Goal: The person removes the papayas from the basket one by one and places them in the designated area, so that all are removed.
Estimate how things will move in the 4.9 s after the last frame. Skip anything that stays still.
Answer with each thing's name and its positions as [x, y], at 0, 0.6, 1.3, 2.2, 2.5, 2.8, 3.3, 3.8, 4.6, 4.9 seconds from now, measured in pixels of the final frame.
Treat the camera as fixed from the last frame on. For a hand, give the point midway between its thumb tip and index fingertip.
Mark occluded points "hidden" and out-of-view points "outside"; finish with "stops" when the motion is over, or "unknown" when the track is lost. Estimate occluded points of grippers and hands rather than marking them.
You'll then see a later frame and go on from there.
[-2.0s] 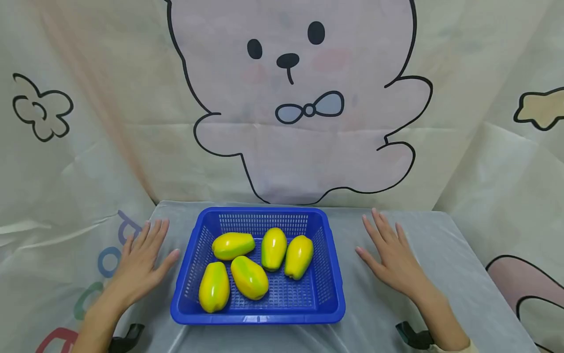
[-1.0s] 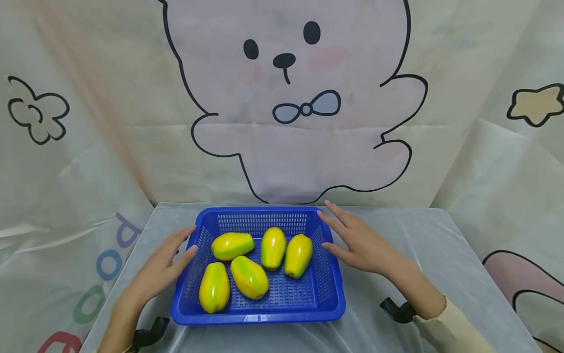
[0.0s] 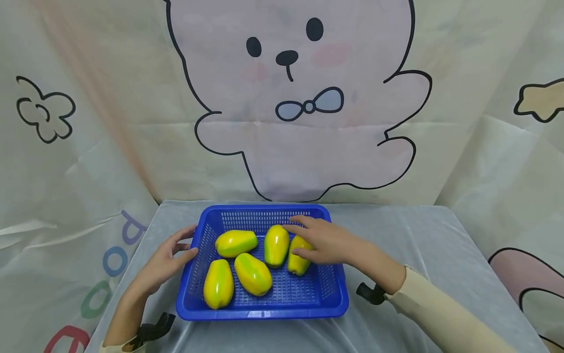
yellow-green papaya: [300, 254] [298, 256] [297, 258] [294, 258] [294, 260] [293, 261] [286, 264] [290, 252] [311, 242] [321, 231]
right hand: [291, 241] [290, 256] [296, 261] [294, 264] [295, 265] [294, 264] [285, 267] [290, 254] [315, 242] [327, 231]

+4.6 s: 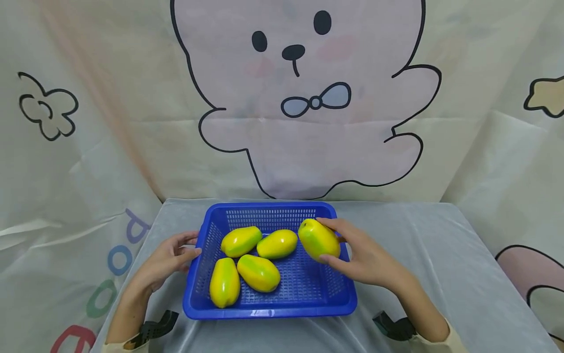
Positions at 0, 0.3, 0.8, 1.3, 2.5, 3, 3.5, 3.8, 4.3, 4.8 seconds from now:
yellow-green papaya: [319, 240] [329, 230] [346, 226] [357, 227] [362, 241] [361, 241] stops
right hand: [323, 241] [335, 229] [350, 222] [364, 221] [365, 235] [367, 234] [366, 234] [366, 234] [370, 231] [365, 224]

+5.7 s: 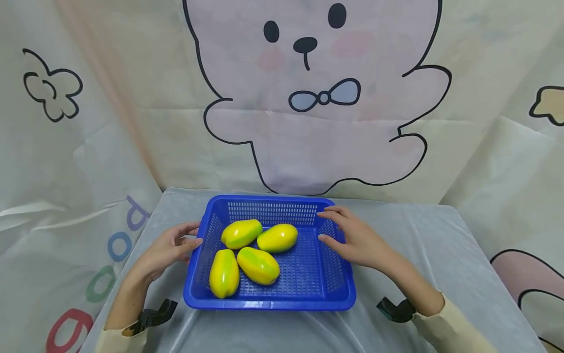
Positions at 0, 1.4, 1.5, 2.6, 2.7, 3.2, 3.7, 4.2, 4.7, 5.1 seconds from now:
right hand: [323, 228] [272, 240] [272, 240] [268, 246] [269, 246] [269, 247] [270, 246] [273, 247] [279, 246] [281, 248]

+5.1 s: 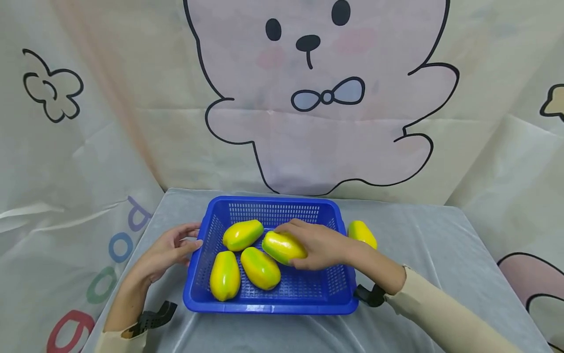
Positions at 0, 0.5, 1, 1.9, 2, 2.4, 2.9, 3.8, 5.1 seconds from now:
yellow-green papaya: [285, 248] [282, 250] [284, 248] [303, 244] [305, 243] [316, 241] [331, 237] [352, 236] [389, 236]
right hand: [284, 249] [281, 252] [284, 251] [306, 244] [309, 243] [321, 240] [338, 237] [358, 233] [396, 233]

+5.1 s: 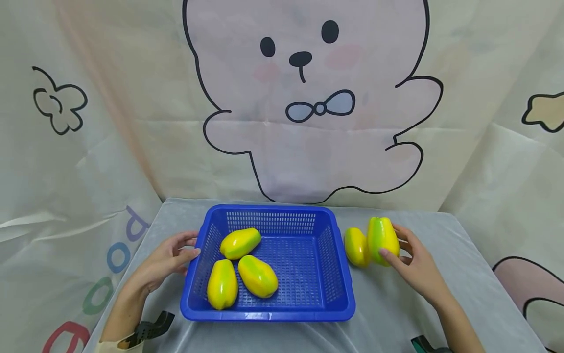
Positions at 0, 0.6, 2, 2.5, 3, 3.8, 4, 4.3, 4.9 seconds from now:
right hand: [390, 238] [396, 237] [393, 246] [393, 246] [394, 245] [387, 237] [379, 236] [366, 237] [324, 243]

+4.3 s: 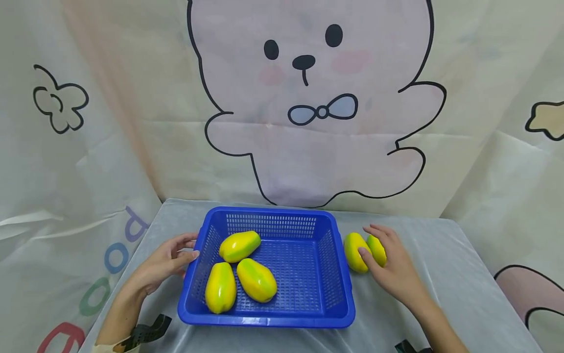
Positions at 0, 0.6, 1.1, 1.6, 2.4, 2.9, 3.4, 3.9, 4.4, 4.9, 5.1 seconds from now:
yellow-green papaya: [256, 280] [256, 280] [256, 280] [256, 280] [256, 280] [256, 280] [254, 281] [255, 280] [258, 275] [259, 272] [261, 270]
right hand: [366, 241] [324, 247] [302, 249] [286, 248] [264, 254] [254, 262] [248, 274] [249, 279] [253, 276] [257, 274] [258, 271]

